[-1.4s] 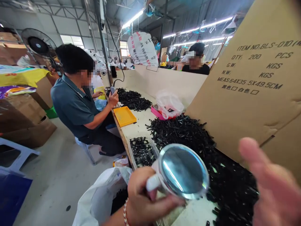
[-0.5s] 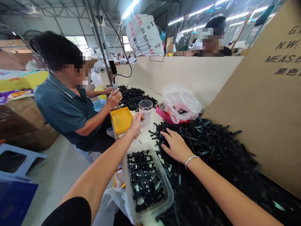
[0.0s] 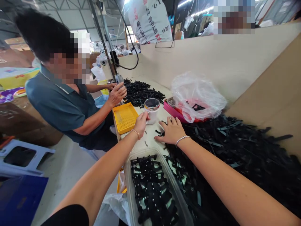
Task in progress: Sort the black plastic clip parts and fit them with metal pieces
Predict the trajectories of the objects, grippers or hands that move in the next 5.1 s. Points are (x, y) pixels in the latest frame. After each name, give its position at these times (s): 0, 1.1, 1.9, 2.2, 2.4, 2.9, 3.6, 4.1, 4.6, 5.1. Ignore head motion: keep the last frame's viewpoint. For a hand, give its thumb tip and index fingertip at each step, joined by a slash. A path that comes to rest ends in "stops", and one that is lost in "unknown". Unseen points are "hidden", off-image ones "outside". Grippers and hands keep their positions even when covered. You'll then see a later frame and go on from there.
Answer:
clear plastic tub of black clips: (154, 190) (154, 190) (156, 196) (157, 197) (154, 195) (127, 192) (122, 193) (126, 172) (83, 212) (106, 191)
left hand: (146, 111)/(148, 118) (143, 140)/(143, 133) (132, 167)/(130, 152) (133, 168)/(130, 151) (133, 170)/(130, 149) (100, 168)/(97, 146) (96, 170)/(90, 150) (105, 155)/(100, 139) (63, 185)/(59, 162) (85, 167)/(79, 149)
right hand: (156, 138)/(161, 123) outside/(225, 216) (154, 134)/(160, 124) (165, 146)/(165, 140) (183, 165)/(178, 163) (206, 198)/(201, 189) (175, 183)/(174, 182) (196, 177)/(191, 165) (157, 131)/(165, 123) (158, 163)/(158, 160)

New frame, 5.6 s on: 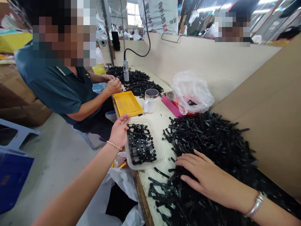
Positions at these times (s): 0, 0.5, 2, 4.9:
clear plastic tub of black clips: (142, 144) (142, 136) stops
left hand: (128, 129)/(126, 116) (132, 124)/(132, 114) (182, 217)/(173, 179) unknown
right hand: (182, 173)/(176, 165) (165, 144)/(163, 137) (177, 143)/(174, 146) unknown

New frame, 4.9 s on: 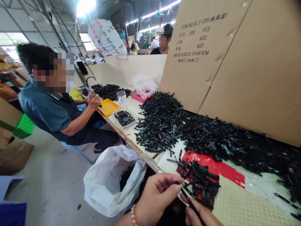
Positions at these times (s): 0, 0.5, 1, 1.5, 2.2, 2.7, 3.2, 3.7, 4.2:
small bunch of black plastic clip parts: (190, 203) (162, 187) (148, 162) (151, 156) (184, 171) (210, 200) (198, 200) (196, 192) (195, 183)
left hand: (182, 189)/(182, 182) (156, 172)/(161, 177) (149, 158)/(153, 157) (154, 151)/(156, 152) (187, 173)/(189, 180) (216, 204)/(217, 215) (205, 202)/(200, 213) (199, 185)/(199, 191) (198, 177)/(196, 184)

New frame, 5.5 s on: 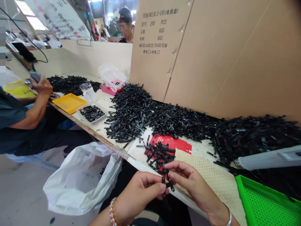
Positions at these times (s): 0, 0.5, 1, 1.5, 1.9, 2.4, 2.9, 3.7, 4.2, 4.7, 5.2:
small bunch of black plastic clip parts: (167, 185) (167, 186) (166, 182) (165, 177) (163, 176) (164, 175) (155, 169) (173, 177) (194, 175) (219, 175) (217, 177)
left hand: (169, 186)/(171, 191) (170, 184)/(173, 194) (169, 180)/(170, 192) (170, 176)/(170, 183) (168, 174)/(167, 180) (166, 175)/(167, 178) (156, 162)/(146, 152) (178, 177)/(172, 178) (205, 176)/(194, 173) (233, 177)/(218, 175) (230, 181)/(217, 178)
right hand: (169, 173)/(164, 167) (168, 167)/(165, 161) (168, 164)/(166, 160) (168, 163)/(167, 159) (168, 168)/(166, 158) (167, 168)/(166, 158) (160, 168)/(162, 166) (175, 185)/(175, 179) outside outside outside/(289, 212)

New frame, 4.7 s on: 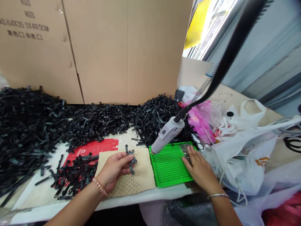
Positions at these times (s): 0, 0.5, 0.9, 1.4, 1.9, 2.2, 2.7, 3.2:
right hand: (183, 158)/(187, 147) (176, 165)/(175, 153) (172, 143)/(172, 144) (170, 135)/(169, 136) (184, 161)/(187, 151) (165, 168)/(172, 155) (180, 152)/(186, 144) (175, 170)/(180, 157)

